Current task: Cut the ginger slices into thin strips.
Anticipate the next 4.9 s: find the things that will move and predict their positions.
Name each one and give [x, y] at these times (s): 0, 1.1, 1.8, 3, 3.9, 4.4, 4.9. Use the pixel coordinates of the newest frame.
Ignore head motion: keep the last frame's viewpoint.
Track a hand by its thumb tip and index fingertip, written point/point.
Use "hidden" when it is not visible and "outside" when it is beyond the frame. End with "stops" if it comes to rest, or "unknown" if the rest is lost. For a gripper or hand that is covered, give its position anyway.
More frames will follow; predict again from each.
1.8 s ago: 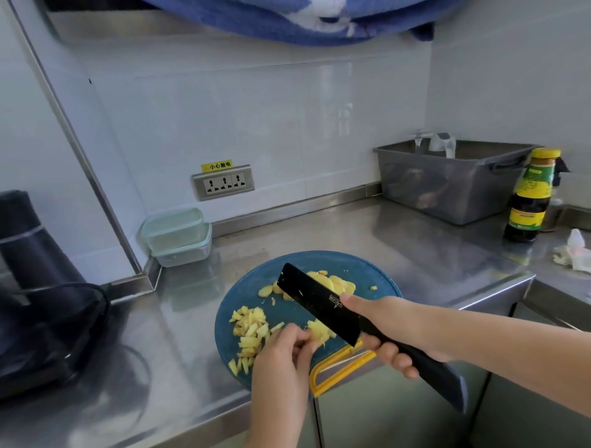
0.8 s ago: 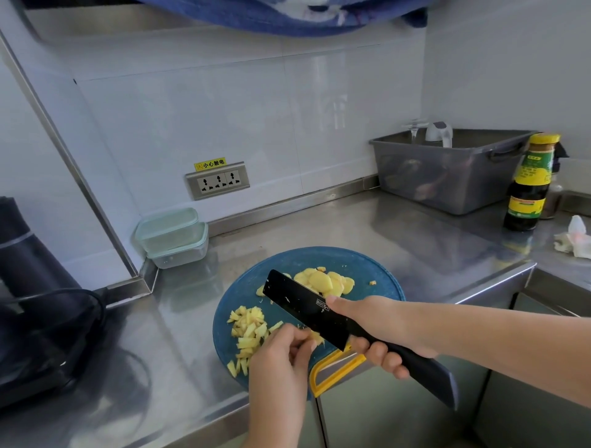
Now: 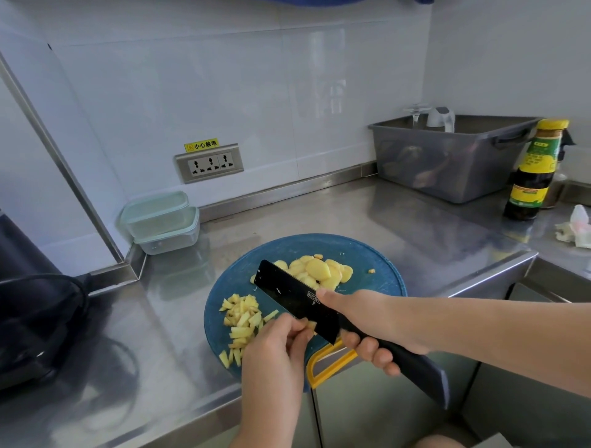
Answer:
black kitchen knife: [338, 321] [325, 325] [348, 312] [406, 278] [412, 283] [413, 288] [432, 299]
small stack of ginger slices: [309, 325] [310, 326] [317, 328] [329, 319] hidden hidden hidden
left hand: [311, 334]/[312, 333] [312, 335]/[309, 331] [314, 327]/[312, 329] [285, 292]/[290, 295] [323, 304]/[321, 304] [275, 285]/[298, 278] [322, 310]/[331, 299]
right hand: [319, 290]/[358, 339] [305, 296]/[341, 340] [326, 283]/[366, 328] [386, 252]/[428, 296] [393, 255]/[433, 302] [391, 263]/[434, 308] [403, 274]/[455, 317]

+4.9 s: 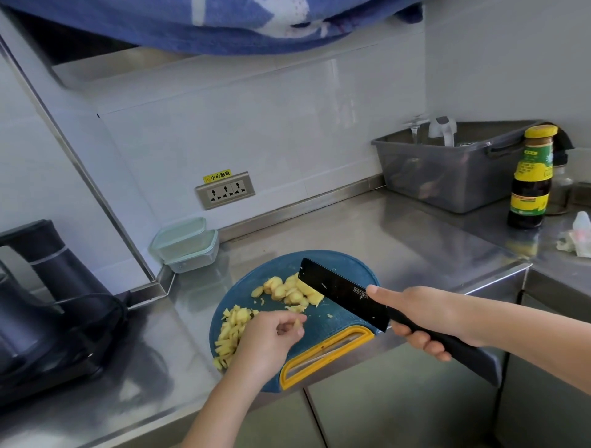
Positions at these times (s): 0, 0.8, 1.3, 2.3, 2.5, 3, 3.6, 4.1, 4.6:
black kitchen knife: [388, 314] [379, 307] [376, 308] [370, 307] [375, 305] [379, 303] [384, 305] [393, 312] [390, 316]
small wedge-shaped ginger slice: [297, 322] [308, 329] [309, 330] hidden hidden hidden [308, 333] stops
left hand: [302, 323]/[310, 313] [308, 349]/[306, 333] [313, 343]/[313, 335] [304, 328]/[309, 336] [307, 330]/[302, 329] [301, 308]/[305, 309] [311, 331]/[311, 346] [306, 335]/[312, 346] [305, 333]/[312, 345]
right hand: [364, 291]/[407, 331] [349, 292]/[405, 310] [345, 296]/[400, 308] [340, 297]/[393, 305] [345, 290]/[388, 310] [357, 283]/[386, 314] [355, 293]/[409, 311] [360, 301]/[418, 313] [358, 303]/[416, 319]

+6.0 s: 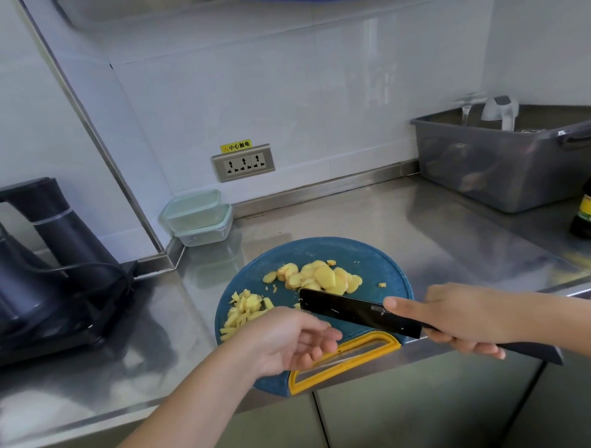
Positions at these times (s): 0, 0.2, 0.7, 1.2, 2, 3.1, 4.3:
black kitchen knife: [420, 327] [430, 322] [414, 336] [409, 330] [380, 320] [395, 284] [375, 266]
left hand: [326, 328]/[340, 338] [314, 330]/[319, 316] [342, 384]/[332, 315] [341, 398]/[328, 341] [343, 405]/[331, 350] [304, 334]/[313, 325] [336, 301]/[335, 286]
right hand: [379, 306]/[450, 332] [390, 301]/[463, 327] [377, 314]/[439, 344] [369, 313]/[434, 334] [361, 307]/[414, 329] [385, 275]/[424, 307] [365, 258]/[399, 285]

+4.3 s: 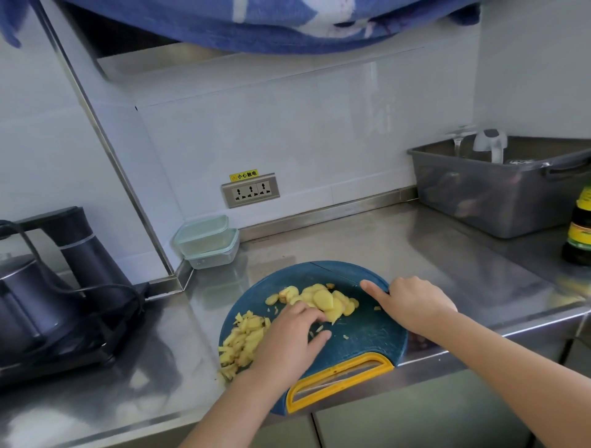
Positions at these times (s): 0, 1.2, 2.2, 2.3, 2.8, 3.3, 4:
long oval ginger slice: hidden hidden hidden [305, 286] [315, 283] [313, 297] [315, 348]
long pointed ginger slice: hidden hidden hidden hidden [314, 284] [322, 285] [326, 326]
left hand: [333, 323]/[333, 308] [280, 300]/[299, 276] [304, 280]/[309, 276] [308, 282]/[323, 270] [310, 285]/[313, 281] [314, 292]/[319, 292] [324, 324]/[321, 328]

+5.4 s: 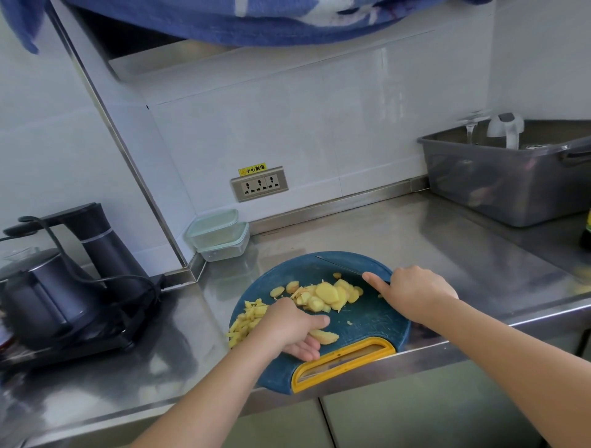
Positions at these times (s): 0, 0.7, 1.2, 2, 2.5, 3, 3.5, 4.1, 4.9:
round ginger slices: hidden hidden [297, 292] [299, 288] [299, 286] [300, 283] [269, 270] [279, 290] [280, 299]
left hand: [326, 318]/[312, 333] [322, 300]/[320, 289] [297, 298]/[311, 285] [298, 286]/[305, 280] [302, 285]/[295, 302] [302, 284]/[307, 280] [270, 266]/[270, 261] [284, 289]/[285, 284] [283, 302]/[285, 291]

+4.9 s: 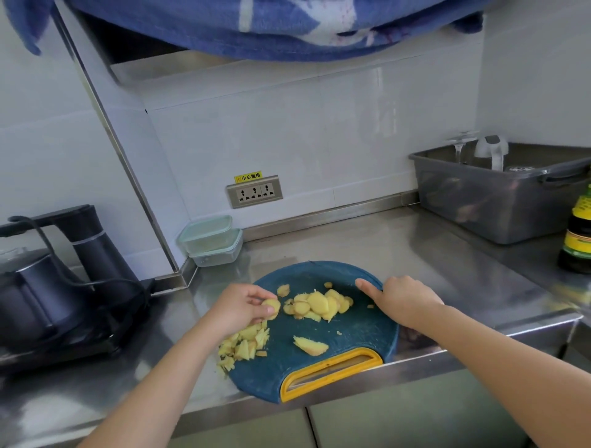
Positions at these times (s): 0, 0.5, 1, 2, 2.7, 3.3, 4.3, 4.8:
black kitchen knife: [366, 289] [401, 357] [375, 321] [355, 348] [356, 349] [342, 336] [335, 341] [354, 343]
round ginger slices: [271, 308] [253, 307] [291, 339] [309, 339] stops
left hand: [274, 310]/[277, 300] [256, 310]/[250, 299] [295, 341]/[291, 329] [315, 339]/[313, 336] [317, 342]/[318, 341] [316, 345]/[313, 347] stops
right hand: [358, 277]/[390, 307] [364, 333]/[424, 365] [347, 300]/[393, 328] [334, 326]/[382, 369] [332, 325]/[379, 369] [321, 311]/[351, 351] [313, 315]/[350, 364] [328, 316]/[371, 355]

